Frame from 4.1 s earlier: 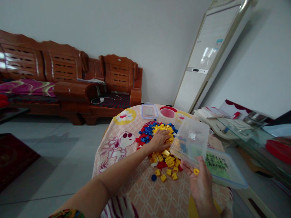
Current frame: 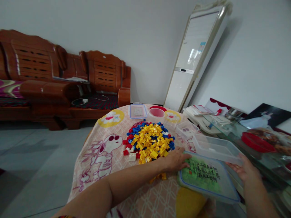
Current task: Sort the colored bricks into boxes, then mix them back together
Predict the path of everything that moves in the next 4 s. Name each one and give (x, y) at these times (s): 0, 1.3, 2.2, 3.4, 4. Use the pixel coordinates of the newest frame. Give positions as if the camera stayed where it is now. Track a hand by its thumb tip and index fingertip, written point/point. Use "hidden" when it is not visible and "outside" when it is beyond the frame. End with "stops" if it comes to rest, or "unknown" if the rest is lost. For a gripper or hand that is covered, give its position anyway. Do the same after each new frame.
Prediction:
clear rectangular plastic box: (216, 150) (197, 144) (200, 145) stops
clear rectangular plastic box with label: (207, 182) (175, 156) stops
blue-rimmed lid with Chinese writing: (206, 176) (175, 151) stops
left hand: (190, 166)/(191, 157) (141, 124)/(143, 120) (131, 127)/(132, 126) (132, 128)/(134, 128) (132, 128)/(133, 128)
right hand: (237, 154)/(239, 155) (198, 134)/(197, 133) (163, 119)/(162, 118) (181, 129)/(180, 131) (181, 126)/(181, 129)

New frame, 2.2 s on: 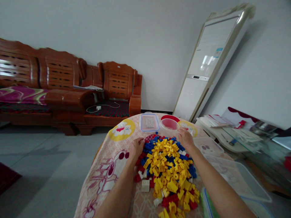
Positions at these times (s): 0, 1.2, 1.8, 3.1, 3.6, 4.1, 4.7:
clear rectangular plastic box with label: (207, 207) (207, 207) (207, 207) outside outside outside outside
blue-rimmed lid with Chinese writing: (209, 205) (209, 205) (209, 205) outside outside outside outside
bunch of green bricks: (225, 216) (225, 216) (225, 216) (233, 215) (227, 212) (221, 209) (219, 208)
left hand: (144, 141)/(144, 139) (144, 142)/(146, 142) (144, 142)/(146, 142) (148, 138)/(150, 136) (169, 164)/(172, 160) (205, 183)/(204, 184) unknown
right hand: (180, 134)/(177, 132) (201, 147)/(200, 149) (201, 143)/(201, 146) (267, 202)/(270, 203) unknown

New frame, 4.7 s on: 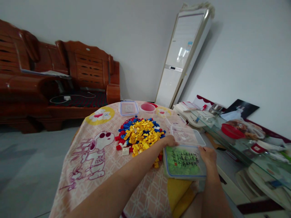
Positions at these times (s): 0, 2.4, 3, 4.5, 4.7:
blue-rimmed lid with Chinese writing: (184, 161) (185, 160) hidden (128, 100) (128, 104)

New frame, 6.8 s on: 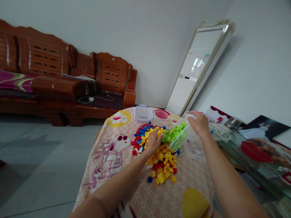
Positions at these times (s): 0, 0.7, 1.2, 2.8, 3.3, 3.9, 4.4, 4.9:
clear rectangular plastic box with label: (180, 134) (174, 130) (173, 129) (182, 130) (213, 171) (208, 176) (212, 175) (212, 175)
bunch of green bricks: (174, 134) (167, 138) (167, 140) (161, 138) (161, 137) (163, 138) (161, 135) (158, 136)
left hand: (162, 134)/(160, 129) (161, 132)/(161, 128) (162, 133)/(162, 128) (167, 143)/(167, 139) (166, 142)/(167, 142) (167, 145)/(166, 144) (161, 138)/(161, 141) (160, 146)/(163, 148)
right hand: (189, 117)/(188, 113) (175, 114)/(172, 109) (174, 114)/(170, 109) (189, 121)/(186, 111) (241, 173)/(244, 172) (231, 182)/(243, 179) (162, 152)/(160, 145) (163, 156)/(161, 149)

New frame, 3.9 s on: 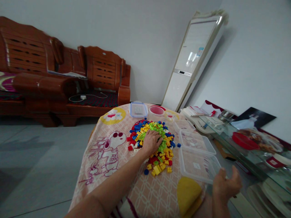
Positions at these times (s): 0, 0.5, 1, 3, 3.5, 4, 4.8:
bunch of green bricks: (158, 133) (157, 130) (154, 131) (151, 143) (151, 144) (151, 147) (150, 143)
left hand: (162, 139)/(162, 138) (156, 133)/(157, 136) (156, 140)/(159, 142) (152, 127)/(147, 122) (149, 122)/(147, 121) (147, 121)/(146, 119) (147, 127)/(145, 121)
right hand: (222, 168)/(232, 165) (158, 146)/(156, 140) (159, 149)/(157, 143) (161, 127)/(161, 127) unknown

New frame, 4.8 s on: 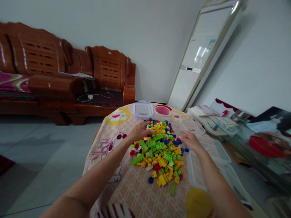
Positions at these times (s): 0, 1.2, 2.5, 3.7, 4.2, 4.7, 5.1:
pile of colored bricks: (159, 150) (158, 146) (160, 146) stops
left hand: (152, 130)/(150, 123) (152, 164)/(147, 137) (157, 190)/(165, 164) (135, 133)/(135, 128) (136, 138)/(131, 131) (151, 160)/(147, 137) (152, 165)/(153, 140)
right hand: (179, 136)/(179, 131) (164, 161)/(176, 146) (169, 186)/(174, 167) (167, 200)/(163, 186) (175, 192)/(178, 178) (170, 169)/(175, 159) (161, 166)/(169, 152)

